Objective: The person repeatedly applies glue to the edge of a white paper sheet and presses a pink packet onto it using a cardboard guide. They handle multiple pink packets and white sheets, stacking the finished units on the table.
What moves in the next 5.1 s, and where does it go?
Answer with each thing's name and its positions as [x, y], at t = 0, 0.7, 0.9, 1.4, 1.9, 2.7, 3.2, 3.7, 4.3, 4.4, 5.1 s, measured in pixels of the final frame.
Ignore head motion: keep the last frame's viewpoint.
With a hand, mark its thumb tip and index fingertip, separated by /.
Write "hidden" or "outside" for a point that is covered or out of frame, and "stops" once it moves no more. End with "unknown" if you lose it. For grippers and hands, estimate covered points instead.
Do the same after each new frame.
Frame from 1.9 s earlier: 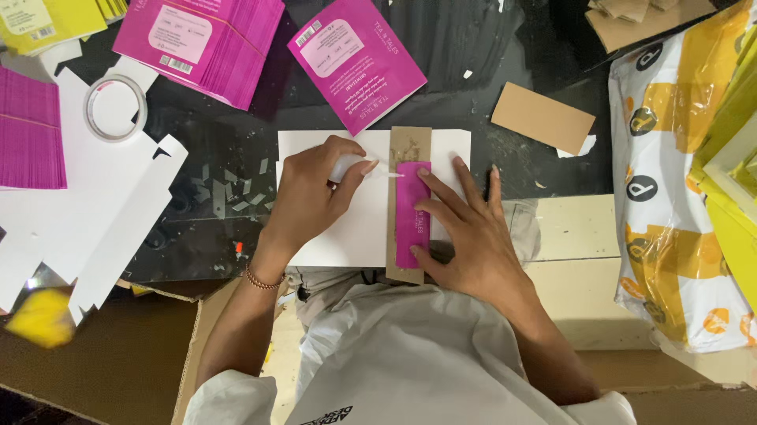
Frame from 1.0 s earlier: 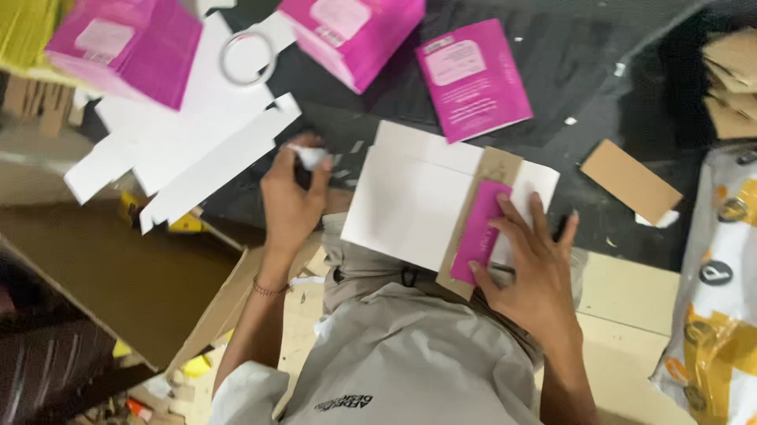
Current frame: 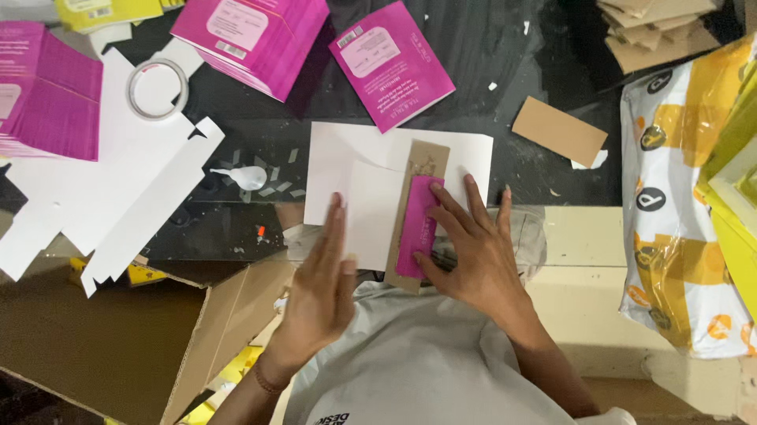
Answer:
pink printed paper sleeve with white inside: [388, 221] [398, 218] [397, 213] [397, 208] [397, 206] [397, 208] [397, 209] [397, 214] [397, 212] [397, 212] [397, 229]
left hand: [350, 260]/[339, 209] [397, 223]/[407, 185] [402, 219]/[410, 180] [406, 214]/[413, 178] [404, 213]/[413, 176] [408, 208]/[414, 171] [404, 241]/[415, 207] [393, 279]/[410, 250] [399, 233]/[410, 207] [404, 218]/[415, 187] [395, 192]/[380, 177]
right hand: [420, 254]/[427, 216] [423, 251]/[426, 203] [426, 241]/[429, 204] [427, 235]/[429, 200] [429, 231]/[431, 204] [427, 234]/[429, 203] [430, 240]/[426, 195] [424, 241]/[428, 200] [429, 242]/[429, 185] [431, 243]/[428, 194] [427, 290]/[433, 303]

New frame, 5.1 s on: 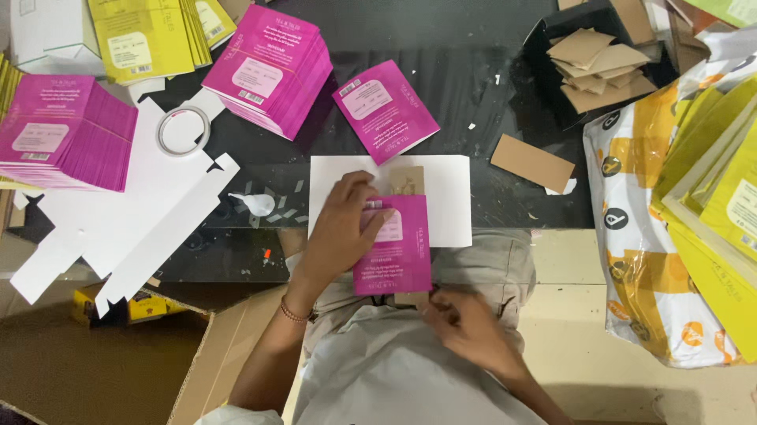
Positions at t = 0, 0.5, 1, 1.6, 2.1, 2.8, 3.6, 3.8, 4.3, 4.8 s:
long brown cardboard strip: [409, 236] [420, 231] [425, 223] [408, 217] [465, 242] [485, 206] [478, 234] [475, 222] [354, 205] [376, 226]
pink printed paper sleeve with white inside: [392, 244] [402, 244] [409, 239] [410, 236] [365, 192] [378, 119] [385, 74] stops
pink printed paper sleeve with white inside: hidden hidden hidden hidden hidden [389, 200] [389, 200] [389, 200] [389, 200] [402, 236]
left hand: [389, 212]/[377, 200] [385, 212]/[379, 216] [380, 205]/[375, 221] [378, 219]/[372, 245] [325, 179]/[332, 209] [345, 101]/[323, 83] [402, 126]/[393, 75] [395, 151]/[380, 128] [350, 193]/[353, 193] [379, 210]/[364, 228]
right hand: [422, 307]/[428, 320] [434, 294]/[427, 291] [446, 286]/[438, 284] [459, 266]/[464, 268] [507, 267]/[510, 278] [530, 247]/[528, 272] [534, 266]/[530, 287] [522, 277]/[513, 277] [423, 280]/[438, 232] [458, 300]/[462, 303]

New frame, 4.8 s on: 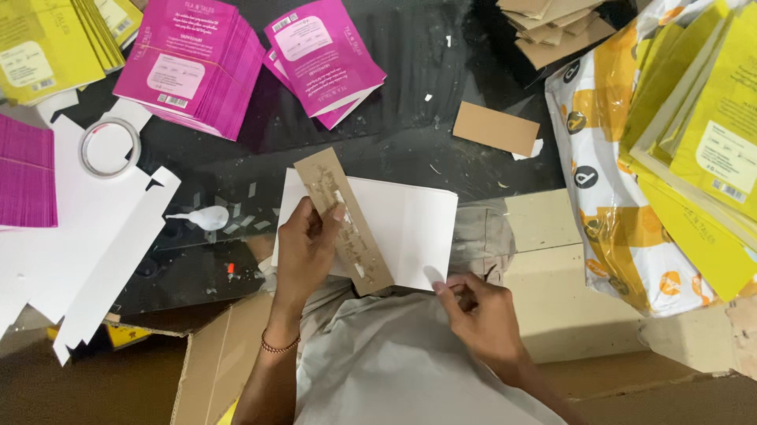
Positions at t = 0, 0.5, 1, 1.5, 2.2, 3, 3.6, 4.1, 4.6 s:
long brown cardboard strip: [343, 222] [343, 215] [344, 213] [345, 222] [349, 233] [345, 230] [387, 205] [398, 205] [398, 204]
pink printed paper sleeve with white inside: [369, 231] [362, 206] [361, 200] [376, 194] [359, 200] [347, 202] [346, 210] stops
stack of white sheets: [369, 226] [369, 226] [369, 226] [406, 164] [350, 164] [309, 176] [353, 192] stops
left hand: [340, 208]/[327, 230] [335, 206]/[332, 216] [333, 208]/[334, 224] [334, 210]/[329, 231] [347, 223]/[335, 237] [332, 212]/[311, 174] [369, 188]/[358, 154] [379, 193]/[375, 156] [387, 203]/[389, 187]
right hand: [438, 288]/[442, 288] [441, 242]/[454, 218] [439, 238]/[455, 208] [428, 209]/[423, 227] [439, 203]/[449, 227] [428, 181]/[412, 132] [387, 199]/[386, 155] [403, 216]/[392, 180] [406, 223]/[389, 183]

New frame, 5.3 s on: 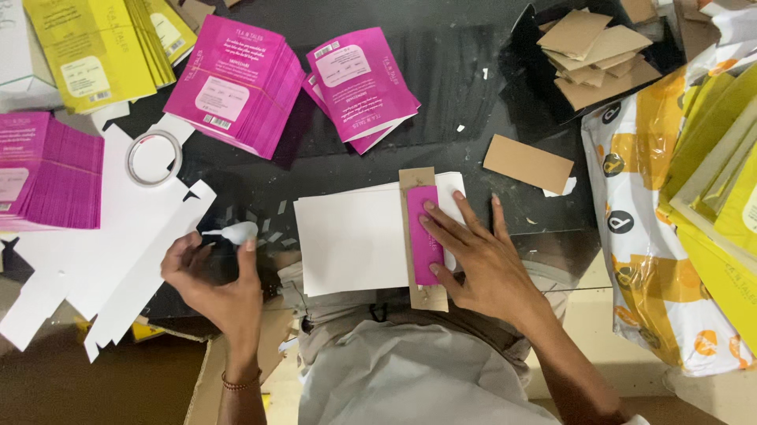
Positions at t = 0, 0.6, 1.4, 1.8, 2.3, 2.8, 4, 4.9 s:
long brown cardboard strip: [422, 240] [414, 259] [408, 289] [393, 290] [385, 284] [377, 278] [416, 249] [418, 246]
pink printed paper sleeve with white inside: [376, 240] [368, 254] [364, 279] [366, 275] [363, 274] [363, 274] [369, 251] [368, 250]
left hand: [252, 236]/[184, 240] [389, 322]/[369, 253] [404, 337]/[404, 292] [388, 331]/[382, 282] [357, 307]/[376, 278] [373, 317]/[371, 277] [438, 326]/[414, 251] [261, 256]/[198, 254]
right hand: [436, 269]/[419, 221] [420, 287]/[418, 237] [450, 306]/[432, 316] [438, 322]/[431, 322] [445, 311]/[434, 323] [442, 320]/[450, 312] [441, 275]/[427, 238] [418, 271]/[412, 226]

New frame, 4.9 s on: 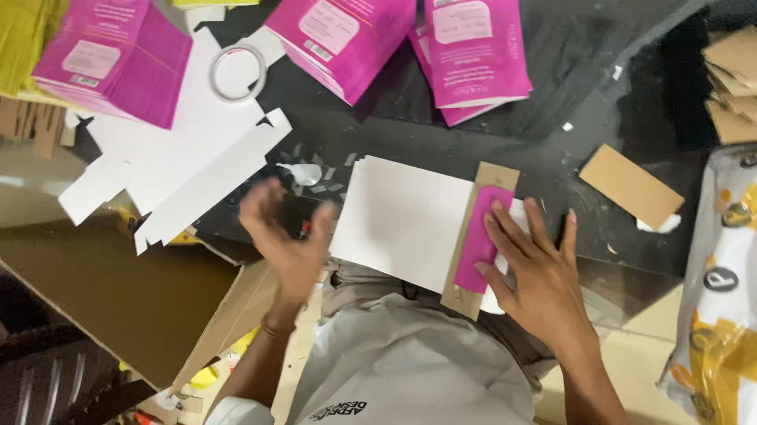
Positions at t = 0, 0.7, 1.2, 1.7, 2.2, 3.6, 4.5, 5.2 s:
small white glue bottle: [304, 174] [409, 257] [416, 255] [418, 255] [421, 245] [442, 177] [413, 258] [415, 260]
left hand: [327, 204]/[269, 185] [424, 265]/[433, 247] [440, 260]/[443, 247] [442, 259]/[445, 246] [447, 249]/[448, 235] [469, 177]/[465, 165] [438, 262]/[433, 248] [438, 263]/[432, 254]
right hand: [480, 266]/[486, 217] [483, 262]/[485, 247] [481, 273]/[486, 247] [480, 274]/[485, 246] [480, 274]/[485, 247] [485, 276]/[490, 241] stops

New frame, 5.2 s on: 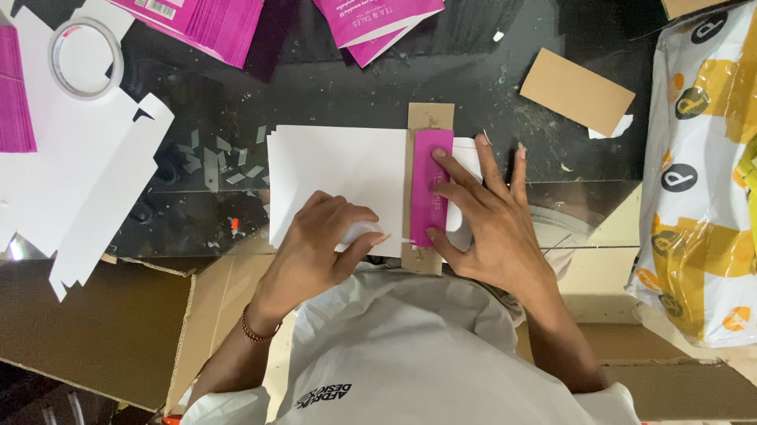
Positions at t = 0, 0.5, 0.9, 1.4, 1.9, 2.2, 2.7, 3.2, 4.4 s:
small white glue bottle: [360, 233] [200, 198] [210, 195] stops
long brown cardboard strip: [426, 189] [426, 189] [426, 189] [387, 207] stops
pink printed paper sleeve with white inside: [367, 190] [367, 190] [367, 190] [340, 202] [367, 196] stops
left hand: [380, 234]/[372, 226] [205, 196]/[196, 190] [209, 207]/[160, 182] [249, 266]/[260, 277] [342, 251]/[319, 207] [371, 248]/[372, 204] [367, 223]/[380, 179] [367, 221]/[380, 177] [367, 244]/[380, 217]
right hand: [435, 227]/[435, 195] [428, 230]/[429, 194] [424, 237]/[427, 198] [392, 250]/[391, 211] [394, 239]/[395, 198] [403, 236]/[397, 196] stops

